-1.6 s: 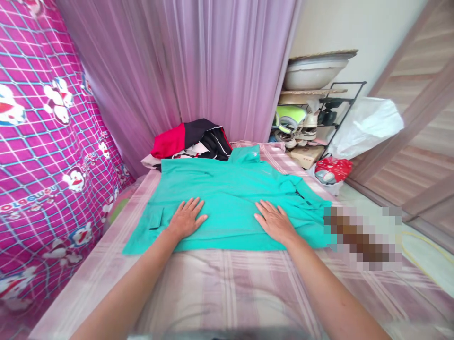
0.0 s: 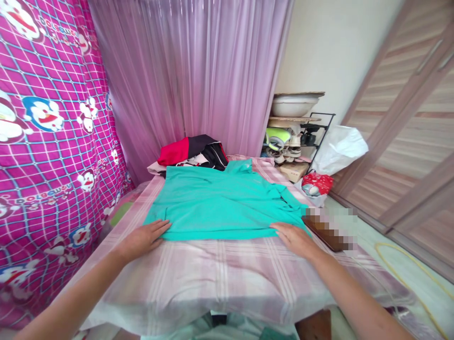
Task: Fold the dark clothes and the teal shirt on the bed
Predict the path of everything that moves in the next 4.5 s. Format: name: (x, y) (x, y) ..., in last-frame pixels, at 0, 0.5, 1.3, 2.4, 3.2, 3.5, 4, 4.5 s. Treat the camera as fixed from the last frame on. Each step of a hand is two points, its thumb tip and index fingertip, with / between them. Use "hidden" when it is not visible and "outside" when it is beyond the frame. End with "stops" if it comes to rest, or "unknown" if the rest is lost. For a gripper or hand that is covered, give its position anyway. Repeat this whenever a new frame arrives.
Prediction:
teal shirt: (222, 205) (223, 210) (221, 215) (221, 215) (221, 215) (221, 215) (221, 215) (222, 210)
left hand: (162, 238)/(172, 226) (156, 241)/(169, 234) (210, 212)/(210, 204) (210, 214)/(209, 205) unknown

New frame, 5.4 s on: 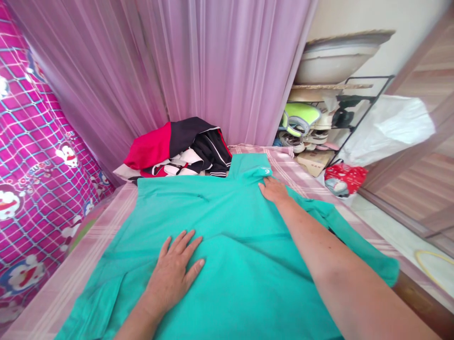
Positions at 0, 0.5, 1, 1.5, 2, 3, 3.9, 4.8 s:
teal shirt: (223, 253) (220, 260) (220, 260) (220, 260) (220, 260) (220, 260) (230, 256) (227, 277)
left hand: (200, 261)/(203, 238) (201, 259)/(202, 237) (202, 257)/(202, 236) (203, 256)/(203, 236) (204, 257)/(204, 236) (150, 269)/(153, 248) (139, 217)/(134, 218) (184, 223)/(182, 206)
right hand: (259, 183)/(263, 179) (258, 194)/(261, 186) (272, 202)/(277, 193) (284, 203)/(292, 198) (251, 253)/(248, 233) (254, 254)/(252, 236) (255, 257)/(252, 238) (254, 258)/(251, 240)

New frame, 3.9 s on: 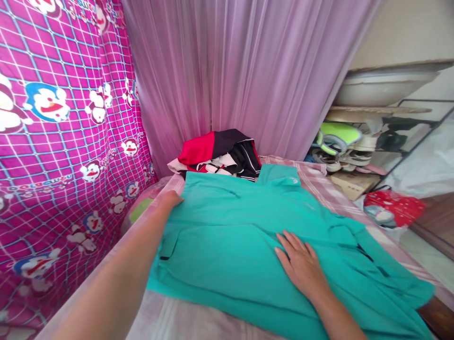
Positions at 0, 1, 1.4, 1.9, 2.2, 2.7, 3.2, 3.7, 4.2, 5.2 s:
teal shirt: (255, 242) (258, 243) (258, 243) (258, 243) (258, 243) (258, 243) (258, 243) (255, 246) (260, 255) (260, 255)
left hand: (184, 199)/(180, 199) (218, 210)/(216, 198) (217, 205)/(212, 195) (252, 251)/(251, 230) unknown
right hand: (277, 249)/(276, 236) (277, 249)/(275, 236) (276, 247)/(275, 234) (276, 246)/(275, 233) (280, 247)/(274, 229) (261, 260)/(259, 240) (301, 243)/(293, 239) (329, 271)/(334, 279) (309, 274)/(303, 251) (338, 283)/(330, 265)

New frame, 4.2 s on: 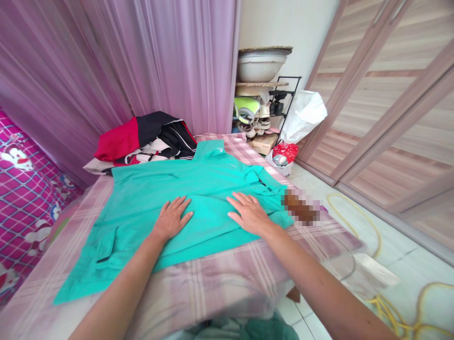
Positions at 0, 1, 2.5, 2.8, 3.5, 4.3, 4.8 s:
left hand: (191, 213)/(190, 201) (147, 235)/(141, 222) (150, 238)/(145, 226) (151, 238)/(146, 226) (147, 238)/(143, 226) (145, 239)/(142, 226) unknown
right hand: (231, 212)/(228, 199) (251, 210)/(247, 202) stops

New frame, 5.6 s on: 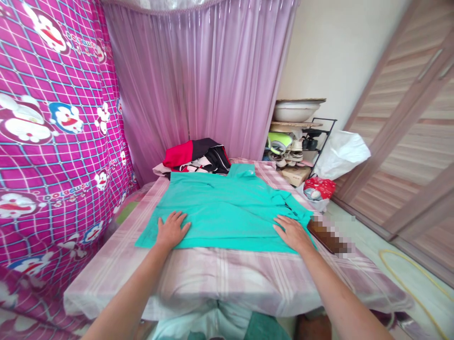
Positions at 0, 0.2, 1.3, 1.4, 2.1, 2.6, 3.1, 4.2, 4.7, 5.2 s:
teal shirt: (224, 211) (224, 211) (224, 211) (224, 211) (224, 211) (224, 211) (224, 211) (225, 218) (224, 221) (225, 223)
left hand: (189, 223)/(187, 215) (189, 223)/(187, 215) (189, 223)/(187, 215) (189, 223)/(188, 215) (189, 223)/(187, 215) (197, 209)/(195, 205) (190, 187)/(188, 186) (178, 197)/(182, 198) (184, 196)/(182, 195) (184, 200)/(185, 193)
right hand: (275, 225)/(272, 219) (275, 225)/(272, 219) (276, 225)/(274, 221) (275, 225)/(274, 221) (275, 225)/(274, 221) (267, 209)/(264, 207) (257, 171)/(257, 170) (267, 188)/(271, 191) (271, 186)/(273, 187) (257, 178)/(256, 180)

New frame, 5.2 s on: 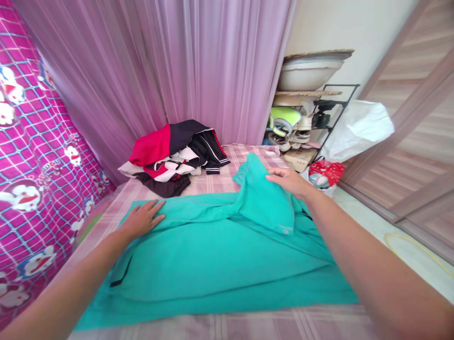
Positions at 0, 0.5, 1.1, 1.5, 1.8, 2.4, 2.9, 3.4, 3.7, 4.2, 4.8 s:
teal shirt: (221, 250) (220, 249) (219, 252) (217, 238) (219, 236) (219, 247) stops
left hand: (162, 215)/(164, 202) (155, 211)/(158, 203) (150, 207)/(148, 204) (146, 188)/(144, 187) (169, 196)/(168, 189) (179, 204)/(182, 198) (179, 209)/(180, 207) (172, 214)/(177, 214) (172, 213)/(176, 215) (179, 200)/(179, 191) (184, 201)/(181, 191)
right hand: (264, 180)/(261, 182) (268, 204)/(267, 209) (277, 195)/(275, 188) (279, 179)/(280, 177) (261, 182)/(261, 179) (219, 222)/(209, 223) (224, 204)/(224, 202) (233, 209)/(227, 210) (234, 196)/(233, 200) (241, 196)/(240, 189) (258, 194)/(258, 187)

